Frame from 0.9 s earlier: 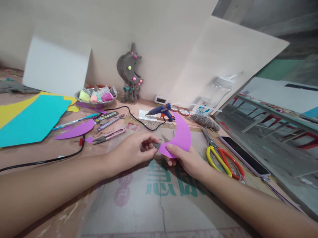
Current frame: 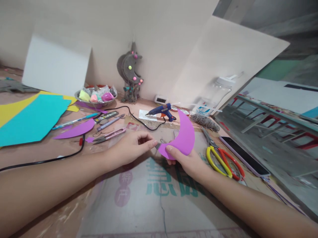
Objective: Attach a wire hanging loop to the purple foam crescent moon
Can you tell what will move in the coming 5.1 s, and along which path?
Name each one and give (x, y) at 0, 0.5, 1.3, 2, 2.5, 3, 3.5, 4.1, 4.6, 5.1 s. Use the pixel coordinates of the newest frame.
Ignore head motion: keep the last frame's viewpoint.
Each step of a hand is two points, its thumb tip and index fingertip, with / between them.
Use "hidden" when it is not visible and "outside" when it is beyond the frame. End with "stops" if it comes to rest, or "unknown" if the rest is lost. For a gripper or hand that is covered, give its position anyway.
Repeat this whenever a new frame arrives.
left hand: (157, 142)/(155, 149) (156, 142)/(153, 148) (156, 142)/(152, 149) (154, 138)/(157, 138) (155, 144)/(156, 144) (156, 148)/(155, 147) (147, 144)/(148, 146) (154, 143)/(152, 148) (155, 144)/(151, 150) (153, 141)/(155, 142)

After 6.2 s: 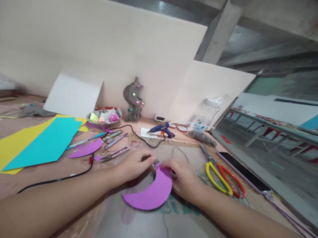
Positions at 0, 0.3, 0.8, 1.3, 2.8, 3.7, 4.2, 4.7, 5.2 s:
purple foam crescent moon: (158, 194) (157, 189) (160, 193) (160, 199) (158, 202) stops
pink-handled thread snips: (114, 154) (114, 154) (114, 154) (114, 154) (167, 167) stops
gray yarn strand: (157, 163) (157, 161) (158, 164) (157, 168) (158, 172) stops
left hand: (156, 157)/(152, 167) (155, 156)/(153, 166) (156, 160)/(155, 165) (154, 165)/(155, 169) (156, 165)/(155, 171) stops
right hand: (165, 172)/(162, 169) (171, 157)/(165, 155) (172, 149)/(168, 146) (126, 149)/(119, 145) (172, 169)/(166, 163) stops

